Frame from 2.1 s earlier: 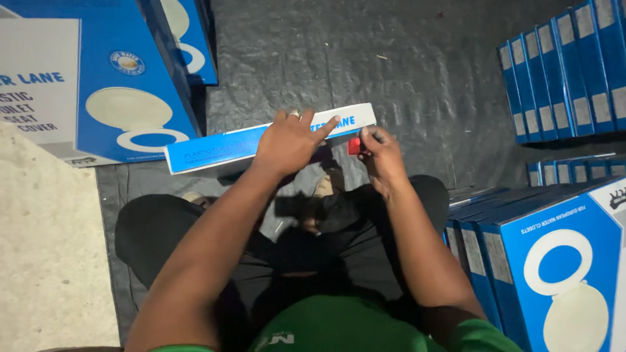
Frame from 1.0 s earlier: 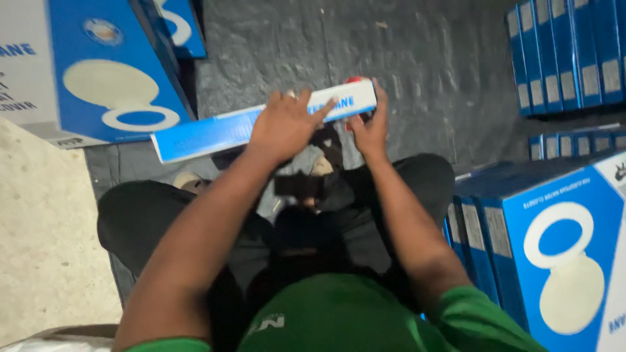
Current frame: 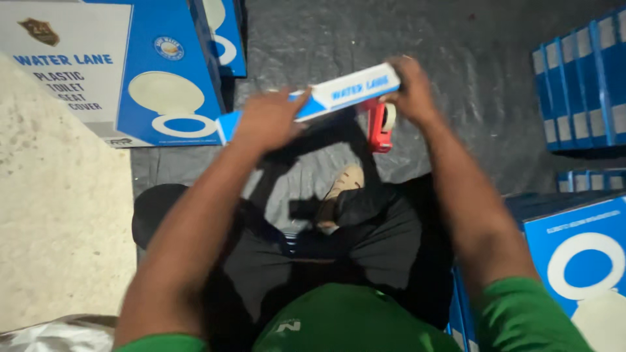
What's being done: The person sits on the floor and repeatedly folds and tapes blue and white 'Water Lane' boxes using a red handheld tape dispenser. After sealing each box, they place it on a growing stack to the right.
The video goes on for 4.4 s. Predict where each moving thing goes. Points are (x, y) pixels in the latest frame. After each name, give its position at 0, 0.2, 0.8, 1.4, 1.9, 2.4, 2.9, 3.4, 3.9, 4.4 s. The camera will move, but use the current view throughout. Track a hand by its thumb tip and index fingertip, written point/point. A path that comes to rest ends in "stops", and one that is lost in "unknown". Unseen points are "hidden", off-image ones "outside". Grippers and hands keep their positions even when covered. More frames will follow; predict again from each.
blue and white Water Lane box: (308, 106) (318, 91) (325, 96) (323, 95) (322, 93) (315, 97) (326, 87) (333, 83) (329, 87) (325, 87)
left hand: (303, 129)/(310, 87) (277, 119)/(283, 86) (265, 135)/(276, 102) (260, 137)/(272, 103) (262, 133)/(274, 98) (253, 137)/(266, 102) (280, 124)/(284, 95) (297, 117)/(293, 98) stops
right hand: (377, 99)/(384, 60) (405, 82)/(430, 43) (383, 139)/(386, 143) (378, 146)/(378, 153) (384, 155)/(382, 155) (381, 154)/(378, 158) (412, 114)/(411, 117) (322, 110)/(320, 111) (318, 93)/(318, 101) (316, 104)/(318, 115)

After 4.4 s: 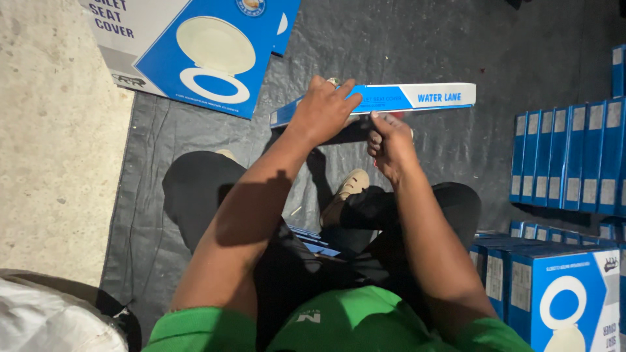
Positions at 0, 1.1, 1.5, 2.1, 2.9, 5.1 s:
blue and white Water Lane box: (391, 99) (391, 106) (395, 106) (378, 120) (404, 143) (539, 269)
left hand: (353, 115)/(354, 99) (362, 120)/(357, 97) (355, 119)/(350, 94) (324, 89)/(315, 82) (285, 77)/(266, 79) (387, 149)/(381, 131)
right hand: (375, 112)/(373, 122) (359, 117)/(362, 122) (339, 117)/(349, 123) (385, 129)/(412, 118) (441, 163)/(442, 156) (514, 258)/(523, 257)

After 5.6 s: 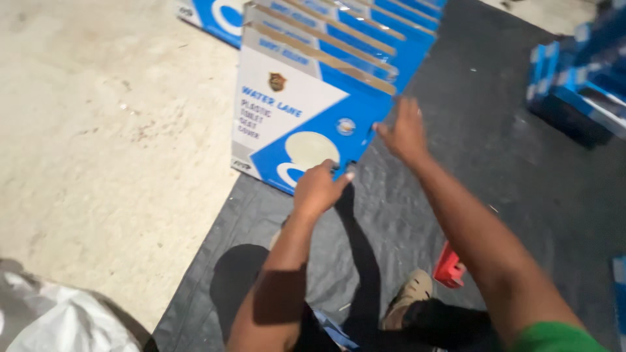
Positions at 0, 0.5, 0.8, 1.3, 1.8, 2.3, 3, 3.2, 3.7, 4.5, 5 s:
blue and white Water Lane box: (303, 125) (346, 154) (424, 226) (428, 239) (426, 234) (423, 226) (422, 226) (419, 226) (419, 227) (419, 225) (428, 226)
left hand: (353, 177)/(336, 168) (308, 134)/(260, 128) (372, 188)/(355, 168) (370, 183)/(361, 175) (376, 190)/(369, 184) (376, 183)/(368, 175) (371, 194)/(360, 179) (371, 196)/(360, 181) (370, 195)/(357, 176) (371, 193)/(343, 180) (392, 204)/(402, 184)
right hand: (376, 126)/(396, 97) (409, 177)/(422, 158) (491, 243)/(503, 237) (496, 262)/(515, 258) (502, 256)/(534, 239) (506, 243)/(511, 239) (502, 242)/(501, 240) (497, 244)/(499, 239) (498, 248)/(497, 242) (488, 244)/(513, 250) (488, 237)/(502, 219)

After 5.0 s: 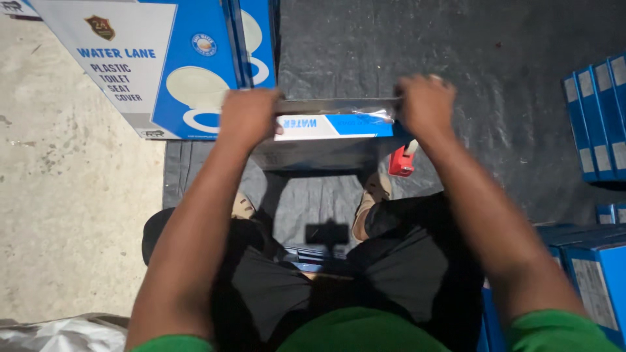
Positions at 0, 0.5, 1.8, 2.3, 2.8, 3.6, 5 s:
left hand: (279, 126)/(279, 101) (300, 141)/(306, 99) (313, 158)/(320, 119) (327, 144)/(340, 116) (346, 131)/(365, 107) (341, 140)/(360, 114) (334, 141)/(353, 115)
right hand: (392, 116)/(398, 92) (380, 118)/(369, 95) (358, 150)/(353, 122) (373, 138)/(373, 102) (426, 103)/(436, 74) (404, 165)/(406, 170) (403, 178)/(399, 185)

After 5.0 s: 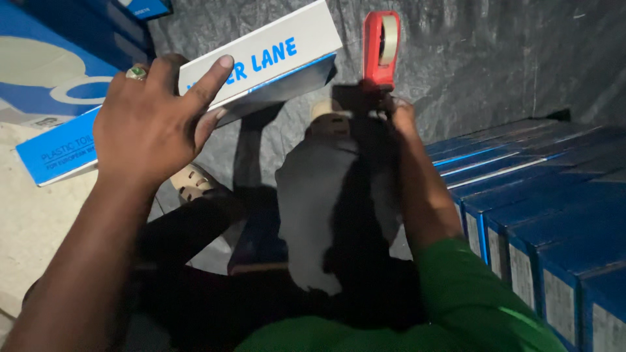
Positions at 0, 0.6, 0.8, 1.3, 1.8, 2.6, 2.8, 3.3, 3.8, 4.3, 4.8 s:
blue and white Water Lane box: (191, 96) (184, 99) (184, 106) (193, 115) (207, 103) (205, 101) (197, 104) (195, 54) (222, 65) (228, 78) (229, 74)
left hand: (219, 115)/(233, 61) (260, 96)/(250, 64) (258, 99)/(279, 62) (267, 106)/(287, 70) (276, 113)/(290, 76) (269, 105)/(290, 74) (270, 102)/(273, 72) (155, 115)/(139, 54) (155, 147)/(130, 102) (158, 154)/(138, 106) (156, 151)/(133, 113)
right hand: (382, 86)/(377, 97) (394, 88)/(389, 90) (367, 93)/(365, 91) (333, 65)/(334, 78) (324, 67)/(356, 68) (322, 22)/outside (325, 85)/(322, 6) outside (386, 75)/(390, 75) (389, 67)/(385, 70) (385, 69)/(378, 75)

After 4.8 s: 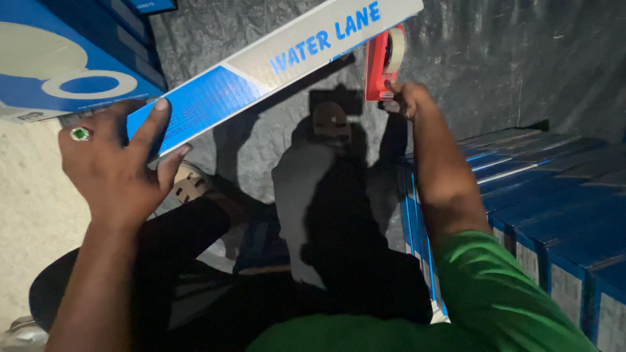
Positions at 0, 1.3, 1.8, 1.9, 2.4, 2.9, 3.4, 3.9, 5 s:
blue and white Water Lane box: (256, 76) (254, 59) (252, 78) (253, 76) (258, 70) (272, 70) (251, 75) (245, 59) (304, 129)
left hand: (178, 151)/(163, 111) (188, 131)/(176, 95) (212, 129)/(194, 100) (219, 128)/(202, 97) (222, 123)/(208, 93) (224, 133)/(210, 102) (220, 126)/(206, 97) (215, 111)/(200, 80) (144, 147)/(153, 117)
right hand: (387, 76)/(379, 81) (402, 82)/(401, 87) (252, 126)/(262, 123) (249, 112)/(257, 112) (251, 84)/(263, 99) (260, 80)/(279, 92) (236, 105)/(247, 71) (232, 102)/outside (306, 135)/(307, 120)

